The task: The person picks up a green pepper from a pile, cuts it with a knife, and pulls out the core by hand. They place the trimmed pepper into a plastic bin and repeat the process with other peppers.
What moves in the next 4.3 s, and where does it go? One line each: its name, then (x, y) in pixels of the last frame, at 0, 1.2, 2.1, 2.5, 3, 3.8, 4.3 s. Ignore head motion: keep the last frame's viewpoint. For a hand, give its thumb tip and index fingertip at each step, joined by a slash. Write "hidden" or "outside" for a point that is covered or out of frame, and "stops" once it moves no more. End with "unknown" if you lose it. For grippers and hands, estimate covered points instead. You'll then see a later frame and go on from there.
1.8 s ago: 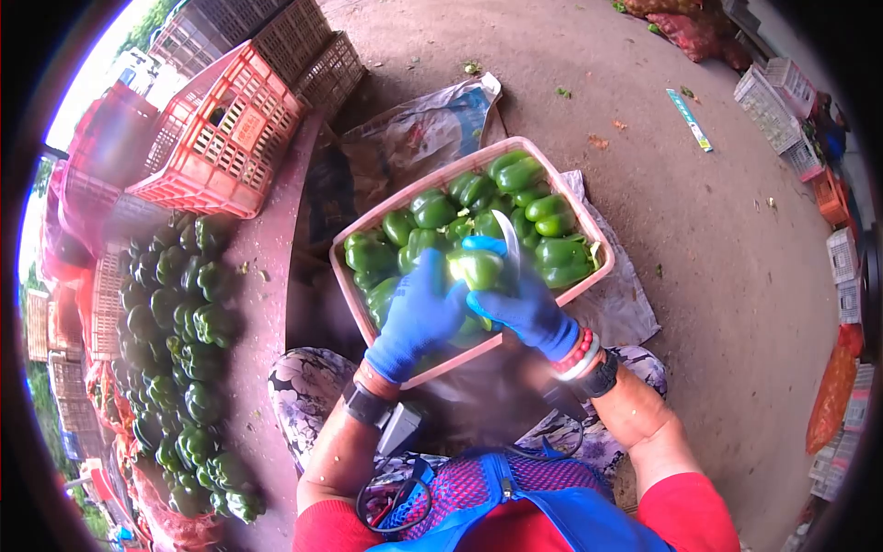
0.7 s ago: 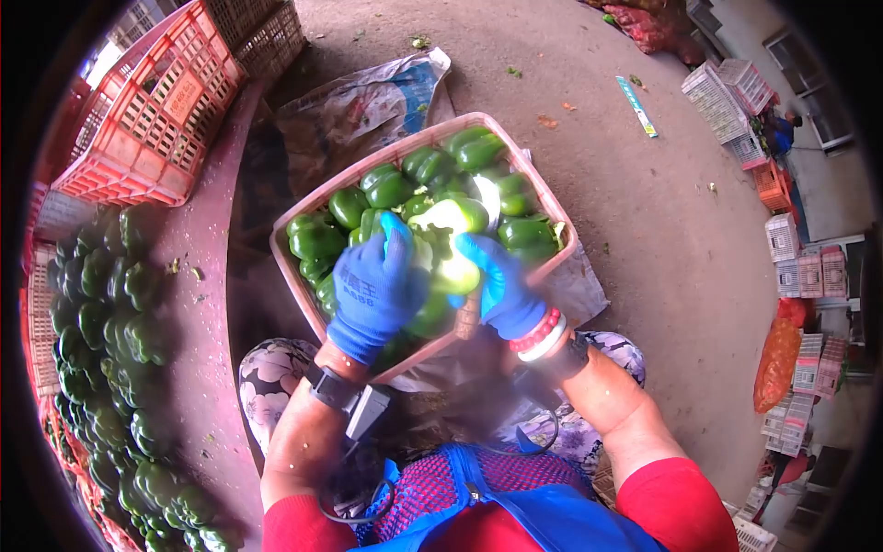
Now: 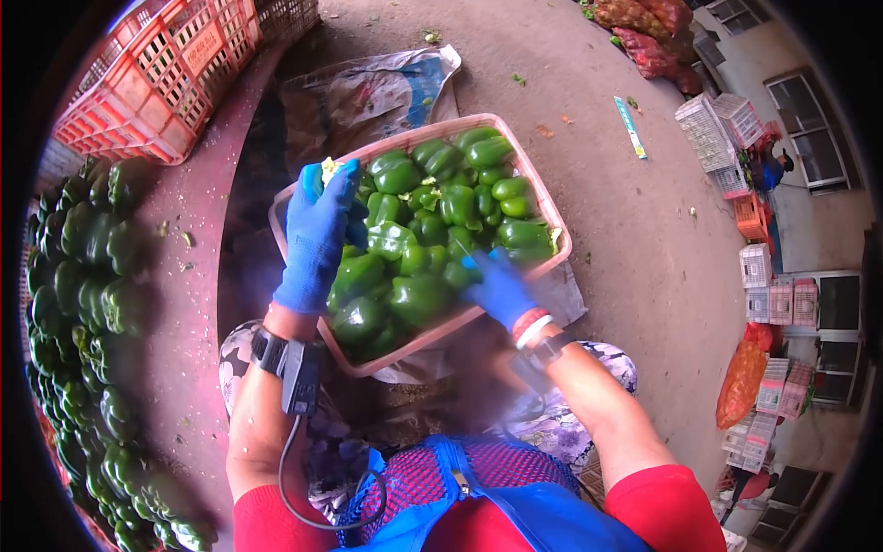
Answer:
curved knife with wooden handle: (473, 262) (518, 261) (371, 293) (373, 277) hidden hidden (369, 262)
green bell pepper: (190, 535) outside outside (202, 524) (263, 291) (297, 271) (331, 289)
left hand: (351, 171)/(347, 175) (182, 530)/(175, 525) (225, 518)/(189, 526) (196, 489)/(175, 478) (239, 276)/(261, 250) (275, 263)/(264, 249) (335, 295)/(316, 249)
right hand: (465, 295)/(469, 263) (510, 210)/(494, 205) (352, 285)/(328, 298) (349, 296)/(327, 290) (333, 309)/(338, 225) (334, 283)/(308, 245) (342, 303)/(334, 232)

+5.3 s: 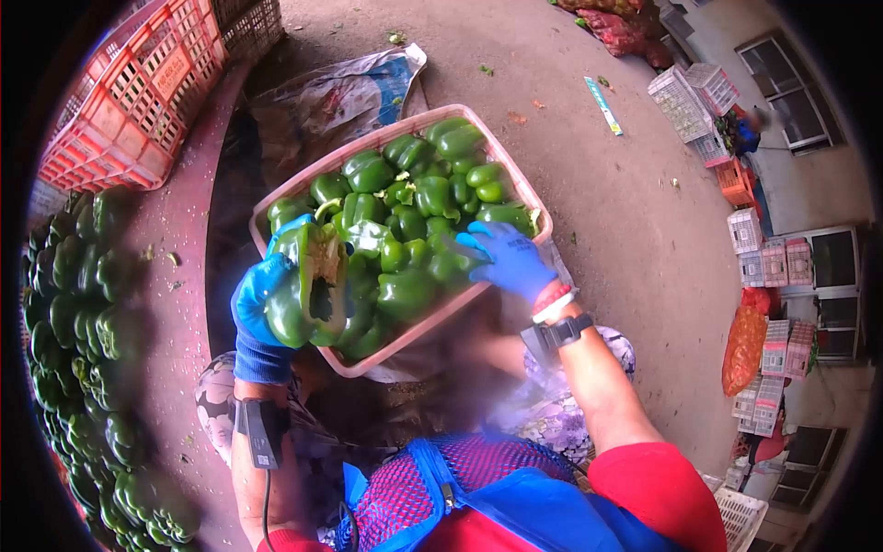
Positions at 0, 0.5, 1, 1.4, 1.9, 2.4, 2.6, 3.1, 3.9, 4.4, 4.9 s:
curved knife with wooden handle: (451, 237) (479, 234) (396, 244) (410, 246) (428, 249) (409, 218) (372, 200) (305, 169) (317, 189) (305, 184) (298, 167)
green bell pepper: (308, 287) (310, 280) (346, 251) (365, 262) (375, 295) (370, 231) (330, 173) (323, 193) (339, 211) (321, 203) (316, 198)
pale pepper core: hidden hidden hidden hidden (344, 281) (208, 252) (219, 261) (194, 261) (194, 261) (208, 260) (254, 253)
left hand: (286, 275)/(293, 232) (255, 247)/(296, 225) (318, 251)/(281, 198) (363, 290)/(327, 255) (362, 294)/(352, 277) (202, 238)/(216, 238) (217, 254)/(224, 245) (185, 257)/(199, 250) (188, 254)/(203, 248) (201, 251)/(215, 247) (262, 249)/(273, 243)
right hand: (476, 275)/(471, 236) (483, 258)/(482, 230) (366, 253)/(358, 267) (382, 281)/(383, 239) (394, 282)/(378, 265) (369, 231)/(374, 223) (345, 186)/(334, 161) (313, 194)/(303, 168) (336, 213)/(329, 192) (313, 202)/(310, 185) (303, 191)/(291, 160)

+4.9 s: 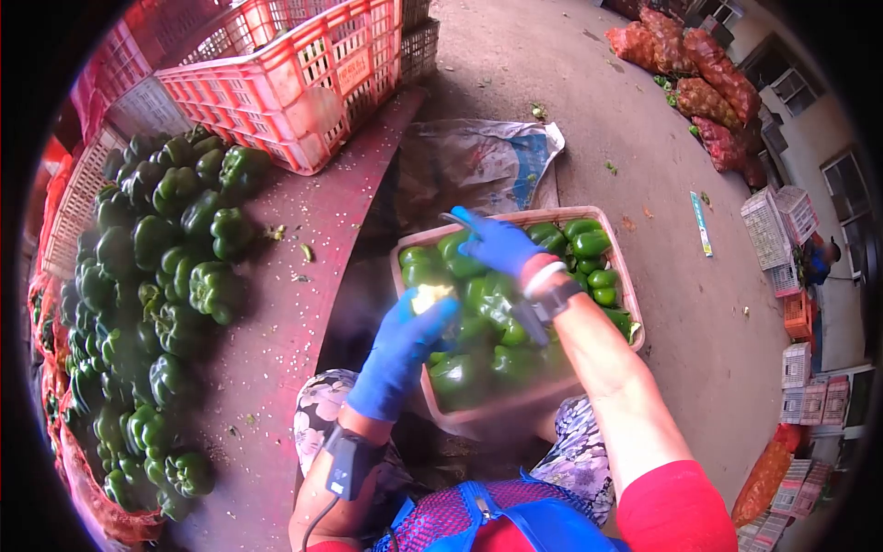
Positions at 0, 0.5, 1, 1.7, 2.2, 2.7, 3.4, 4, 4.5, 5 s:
curved knife with wooden handle: (462, 224) (533, 321) (545, 289) (504, 305) (507, 322) (528, 312) (470, 327) (488, 318) (503, 311) (550, 321)
green bell pepper: (190, 473) (190, 473) (190, 473) (199, 451) (477, 335) (460, 341) (446, 307) (446, 309) (415, 305) (483, 355)
pale pepper core: (432, 298) (475, 327) (285, 532) hidden hidden hidden hidden hidden hidden hidden
left hand: (448, 301)/(449, 295) (479, 357)/(477, 319) (294, 545)/(283, 535) (210, 464)/(177, 447) (482, 379)/(466, 294) (419, 360)/(456, 340) (455, 332)/(421, 287) (458, 332)/(436, 286) (411, 328)/(403, 290) (475, 370)/(475, 315)
right hand: (462, 248)/(456, 213) (518, 307)/(488, 302) (542, 266)/(528, 262) (500, 298)/(482, 306) (514, 315)/(469, 322) (509, 359)/(482, 299) (487, 341)/(504, 269) (470, 331)/(485, 282) (482, 360)/(483, 304) (532, 351)/(489, 314)

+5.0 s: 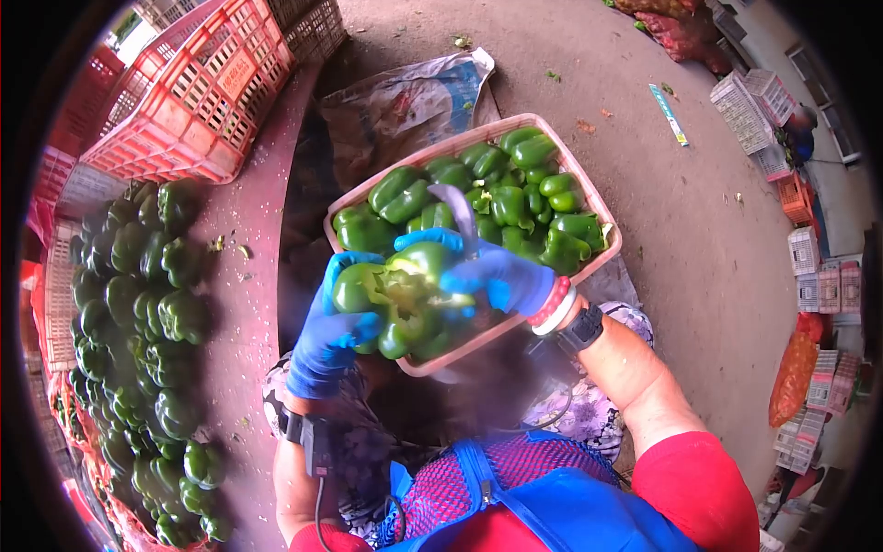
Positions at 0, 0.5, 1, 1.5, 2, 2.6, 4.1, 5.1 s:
curved knife with wooden handle: (469, 241) (455, 248) (441, 256) (425, 263) (485, 245) (543, 228) (536, 227) (528, 242)
green bell pepper: (400, 298) (275, 258) (335, 247) (404, 306) (440, 310) (427, 276) (377, 236) (398, 258)
pale pepper core: hidden (283, 228) (352, 220) hidden hidden (512, 235) (505, 240) (495, 238)
left hand: (378, 318)/(378, 259) (235, 273)/(252, 243) (271, 243)/(316, 219) (403, 295)/(408, 266) (427, 282)/(431, 280) (414, 265)/(387, 253) (388, 248)/(365, 238) (410, 269)/(382, 257)
right hand: (449, 280)/(404, 253) (495, 170)/(505, 148) (517, 178)/(523, 171) (422, 317)/(395, 262) (442, 305)/(458, 284) (509, 226)/(503, 215) (510, 221)/(500, 226) (516, 216)/(492, 235)

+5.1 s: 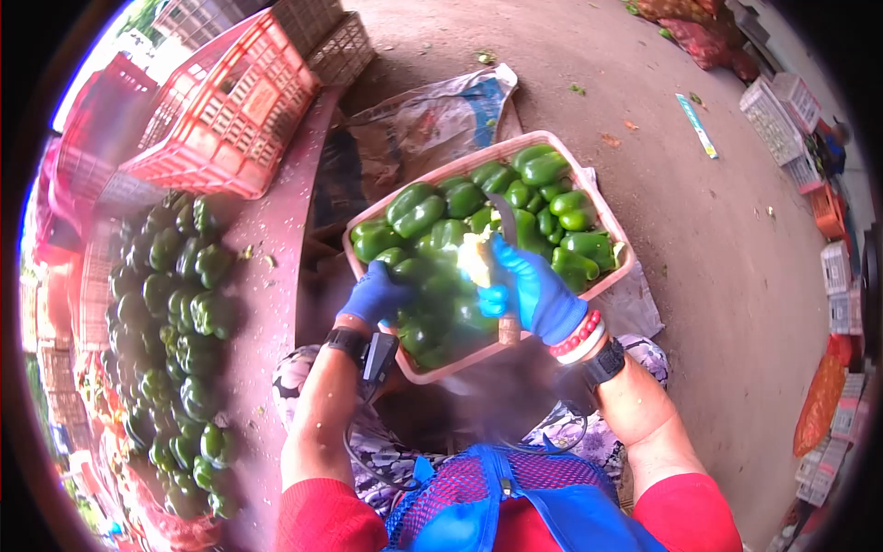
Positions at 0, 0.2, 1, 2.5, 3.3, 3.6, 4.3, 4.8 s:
curved knife with wooden handle: (509, 262) (476, 268) (451, 289) (426, 289) (412, 250) (461, 242) (460, 287) (215, 79)
green bell pepper: hidden hidden (392, 278) (392, 278) (392, 278) (419, 272) (442, 255) (151, 52)
pale pepper core: (477, 258) (449, 295) hidden hidden hidden hidden hidden hidden
left hand: (414, 283)/(392, 271) (414, 302)/(416, 293) (446, 319)/(429, 315) (404, 294)/(404, 282) (369, 300)/(370, 296) (386, 301)/(387, 270) (359, 292)/(371, 267) (362, 310)/(368, 287)
right hand: (498, 237)/(475, 255) (453, 279)/(452, 293) (434, 308)/(438, 303) (417, 298)/(429, 286) (384, 263)/(397, 256) (432, 248)/(430, 241) (478, 224)/(422, 246) (181, 24)/(184, 58)

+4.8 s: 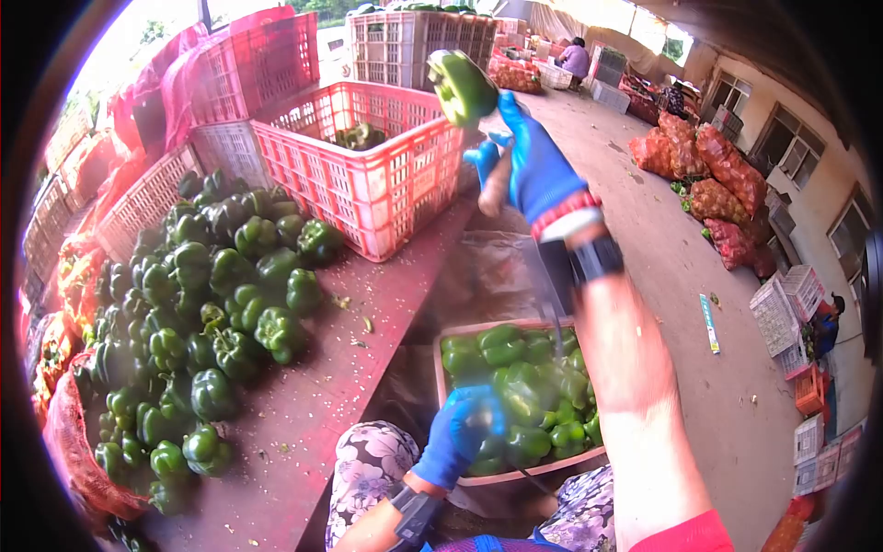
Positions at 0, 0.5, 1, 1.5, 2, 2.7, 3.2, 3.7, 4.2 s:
curved knife with wooden handle: (499, 172) (572, 370) (539, 399) (473, 411) (504, 409) (542, 397) (557, 402) (617, 368) (548, 363)
green bell pepper: (207, 450) (207, 450) (205, 446) (423, 390) (488, 392) (498, 411) (503, 426) (441, 359) (466, 373)
left hand: (478, 407)/(484, 391) outside (211, 450)/(189, 440) (430, 422)/(404, 367) (500, 416)/(466, 376) (504, 438)/(485, 388) (498, 427)/(503, 389) (424, 344)/(447, 333) (417, 332)/(472, 333)
right hand: (512, 103)/(481, 126) (575, 348)/(556, 352) (536, 383)/(520, 380) (469, 432)/(483, 377) (504, 420)/(534, 373) (515, 431)/(517, 372) (538, 429)/(522, 384) (601, 352)/(601, 343) (536, 371)/(557, 352)

